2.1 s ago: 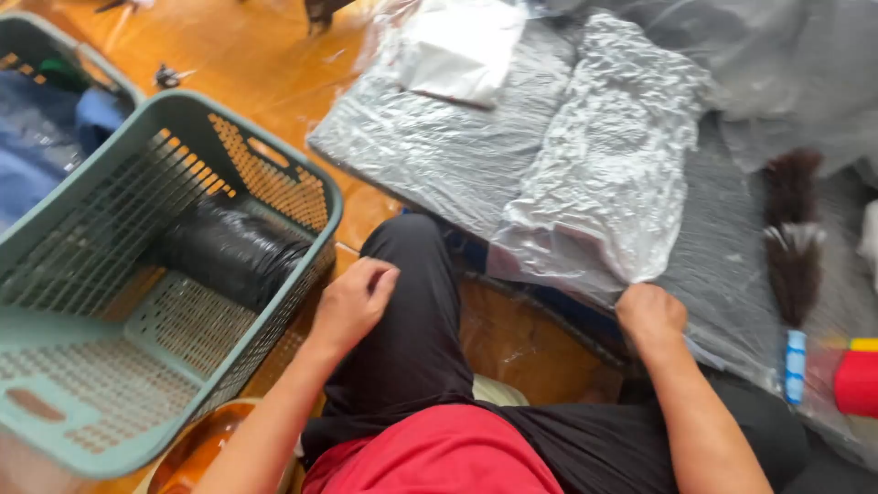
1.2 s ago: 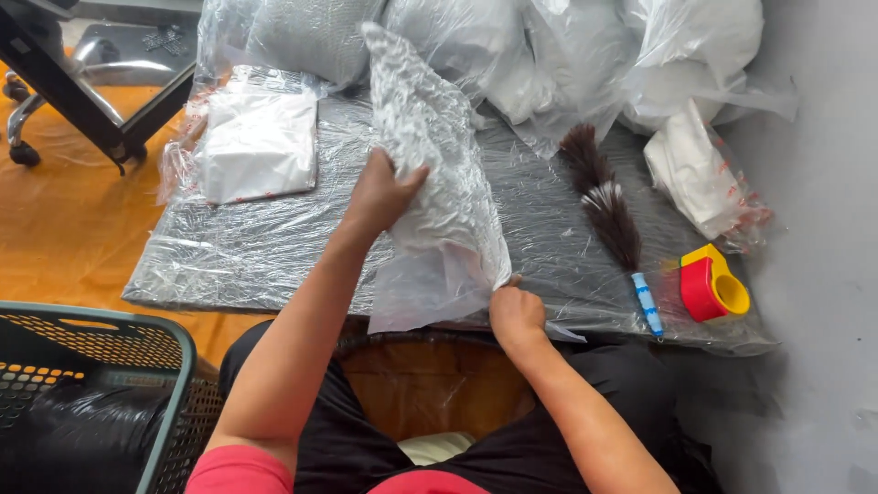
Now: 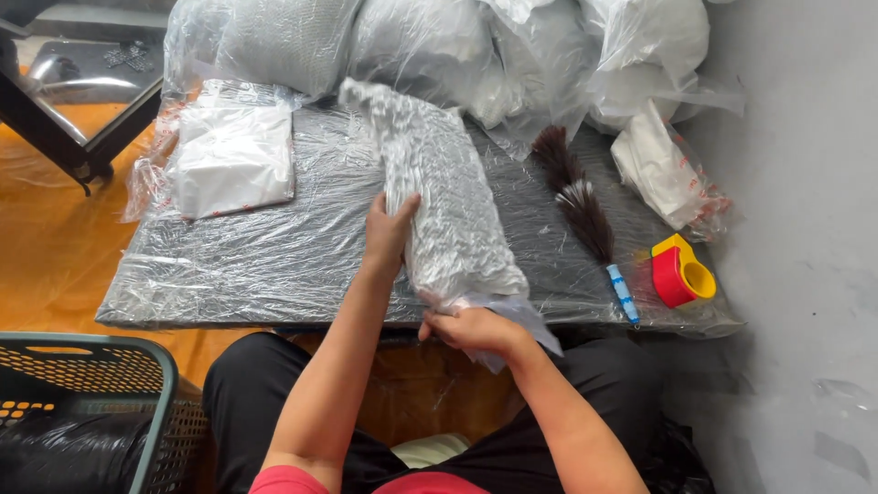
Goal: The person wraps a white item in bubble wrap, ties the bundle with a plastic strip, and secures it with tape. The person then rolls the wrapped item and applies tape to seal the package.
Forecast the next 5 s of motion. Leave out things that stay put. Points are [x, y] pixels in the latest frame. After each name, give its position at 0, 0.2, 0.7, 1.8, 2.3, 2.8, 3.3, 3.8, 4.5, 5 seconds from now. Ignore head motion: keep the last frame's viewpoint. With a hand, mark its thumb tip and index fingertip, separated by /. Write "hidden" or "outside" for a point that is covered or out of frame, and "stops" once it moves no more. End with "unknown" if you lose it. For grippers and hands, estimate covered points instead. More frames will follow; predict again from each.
white item in clear plastic bag: [447, 206] [407, 148] [393, 197] [408, 214] [420, 208] stops
left hand: [423, 190]/[397, 188] [422, 130]/[382, 96] [463, 264]/[455, 230] [308, 283]/[353, 285] [352, 289]/[350, 279] [426, 347]/[434, 345] [474, 330]/[475, 334] [479, 325]/[477, 331] [482, 339]/[486, 336] [482, 341]/[479, 341]
right hand: [427, 317]/[422, 341] [422, 269]/[418, 298] [439, 302]/[448, 316] [469, 318]/[469, 326] [474, 330]/[478, 334] [473, 335]/[480, 342] [476, 345]/[480, 348] [482, 343]/[489, 334] [481, 368]/[485, 340] [461, 393]/[464, 354]

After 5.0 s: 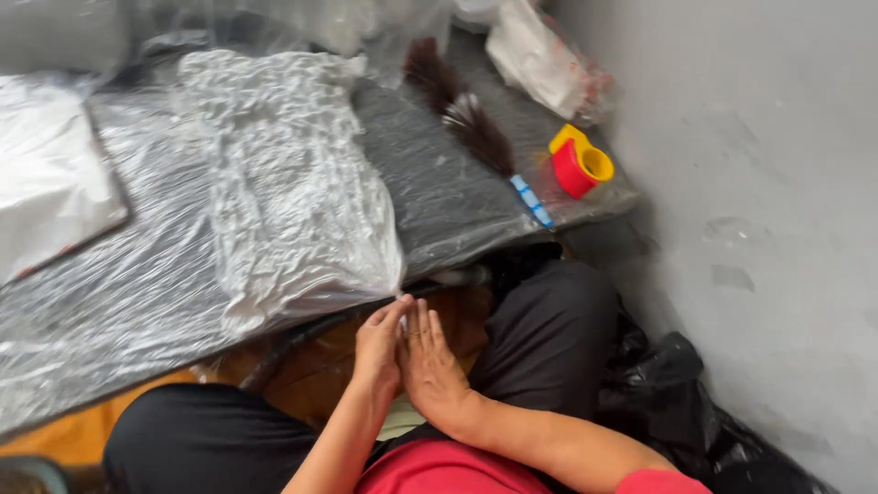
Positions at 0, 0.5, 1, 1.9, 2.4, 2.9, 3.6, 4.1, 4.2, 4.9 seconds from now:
white item in clear plastic bag: [291, 185] [310, 189] [320, 201] [326, 224] [327, 217] [326, 213] [309, 191] [300, 190] [281, 193] [295, 191]
left hand: [409, 300]/[408, 300] [398, 302]/[401, 304] [391, 300]/[395, 302] [383, 302]/[387, 305] [384, 302]/[387, 305] [384, 302]/[388, 305] [381, 302]/[386, 305] [387, 302]/[392, 302] [388, 303]/[394, 303] [393, 300]/[404, 301]
right hand: [406, 358]/[396, 319] [419, 385]/[417, 357] [595, 313]/[595, 307] outside outside outside unknown

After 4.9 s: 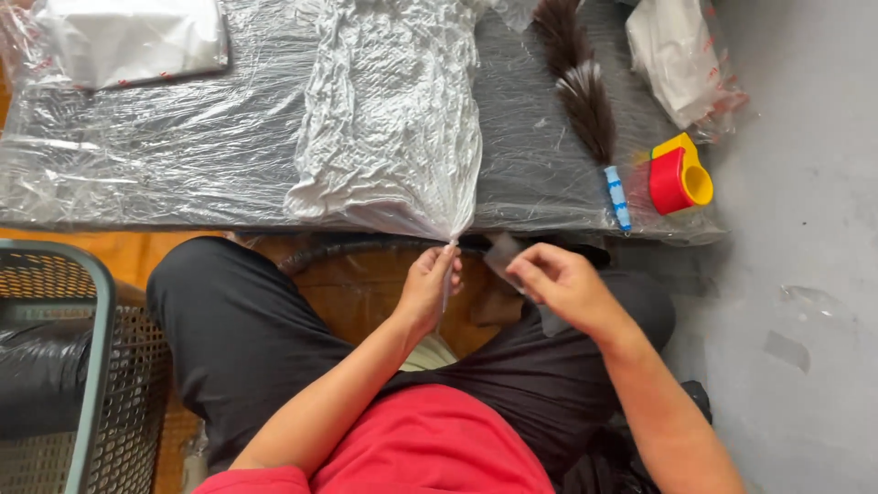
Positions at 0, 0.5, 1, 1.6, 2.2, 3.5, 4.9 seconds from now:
white item in clear plastic bag: [398, 103] [391, 113] [395, 114] [392, 112] [387, 109] [390, 121] [383, 107]
clear tape strip: [510, 263] [458, 260] [458, 262] [457, 261] [445, 263] [429, 260] [367, 259]
left hand: [451, 246]/[459, 252] [415, 235]/[446, 252] [442, 241]/[448, 256] [443, 244]/[445, 251] [438, 255]/[432, 257] [414, 259]/[420, 266] [406, 268]/[405, 268]
right hand: [520, 264]/[514, 271] [464, 260]/[470, 261] [460, 260]/[467, 259] [462, 256]/[466, 256] [448, 255]/[450, 252] [415, 266]/[413, 259] [378, 247]/[381, 239]

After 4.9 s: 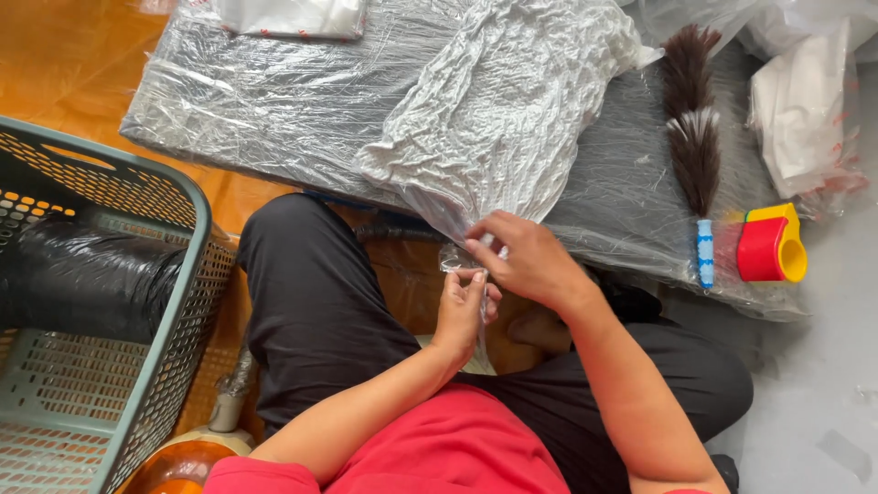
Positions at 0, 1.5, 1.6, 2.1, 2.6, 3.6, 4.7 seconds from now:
white item in clear plastic bag: [501, 110] [505, 130] [507, 130] [497, 134] [502, 130] [507, 131] [501, 124]
clear tape strip: [456, 257] [535, 295] [536, 292] [527, 314] [514, 289] [491, 275] [459, 262]
left hand: [480, 271]/[477, 271] [492, 280]/[494, 276] [494, 276]/[494, 275] [495, 272]/[492, 278] [489, 271]/[491, 277] [482, 273]/[486, 283] [475, 276]/[471, 281]
right hand: [470, 247]/[473, 240] [559, 321]/[560, 270] [559, 326]/[562, 272] [545, 317]/[536, 300] [518, 296]/[517, 295] [483, 278]/[481, 275] [485, 310]/[487, 318]

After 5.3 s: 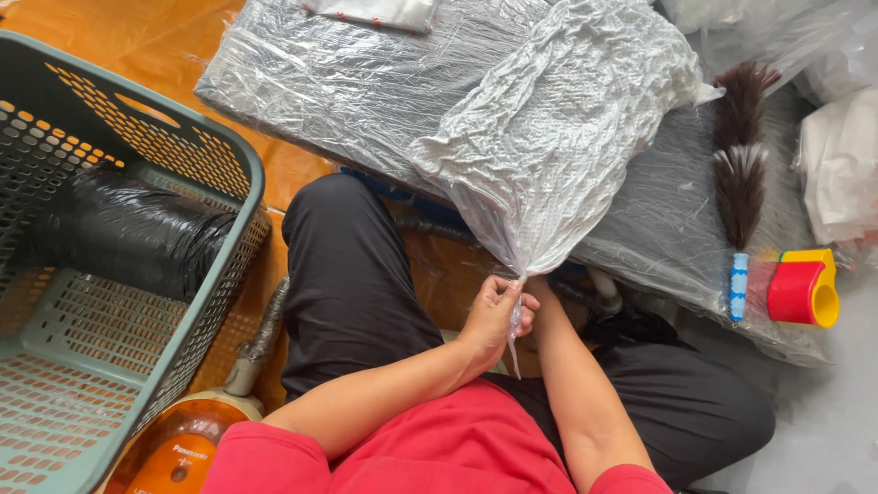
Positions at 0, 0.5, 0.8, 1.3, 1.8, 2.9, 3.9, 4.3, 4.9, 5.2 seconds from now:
white item in clear plastic bag: [562, 130] [560, 135] [563, 134] [559, 140] [566, 140] [569, 130] [559, 145] [556, 147] [572, 135] [567, 136]
clear tape strip: hidden hidden hidden [558, 298] [564, 326] [565, 311] [544, 300] [540, 301] [511, 285] [498, 279]
left hand: [519, 281]/[513, 286] [516, 297]/[515, 297] [499, 296]/[508, 295] [517, 284]/[518, 284] [533, 288]/[525, 293] [527, 282]/[514, 293] [526, 284]/[522, 288] stops
right hand: [535, 283]/[544, 301] [464, 271]/[467, 255] [454, 264]/[457, 264] [584, 316]/[576, 308] [582, 338]/[572, 338] [611, 332]/[597, 325] [557, 319]/[553, 312] [554, 321]/[546, 313] [500, 273]/[503, 264] [497, 256]/[464, 250]

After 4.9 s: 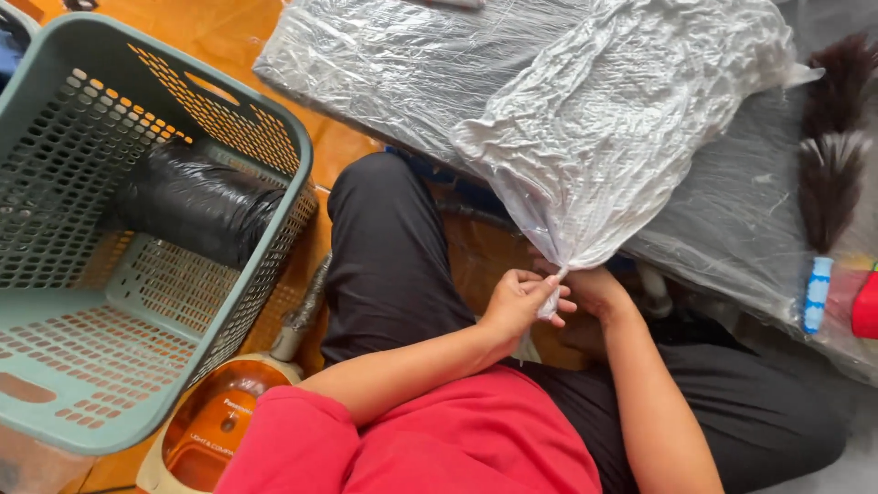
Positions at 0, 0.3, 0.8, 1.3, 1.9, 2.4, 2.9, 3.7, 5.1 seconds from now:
white item in clear plastic bag: [624, 117] [619, 117] [615, 120] [621, 116] [605, 130] [606, 136] [599, 137] stops
clear tape strip: [545, 274] [532, 267] [525, 258] [553, 275] [598, 302] [613, 312] [613, 318] [604, 306] [610, 306]
left hand: [556, 277]/[545, 279] [561, 279]/[559, 284] [556, 279]/[553, 281] [551, 294]/[564, 284] [556, 290]/[568, 280] [581, 275]/[573, 282] [581, 294]/[569, 285] [575, 291]/[566, 282] [575, 286]/[571, 292]
right hand: [535, 261]/[539, 252] [533, 243]/[500, 235] [550, 279]/[556, 288] [501, 262]/[498, 249] [626, 335]/[615, 338] [636, 337]/[628, 335] [670, 342]/[686, 297] [636, 328]/[631, 323] [646, 333]/[645, 321]

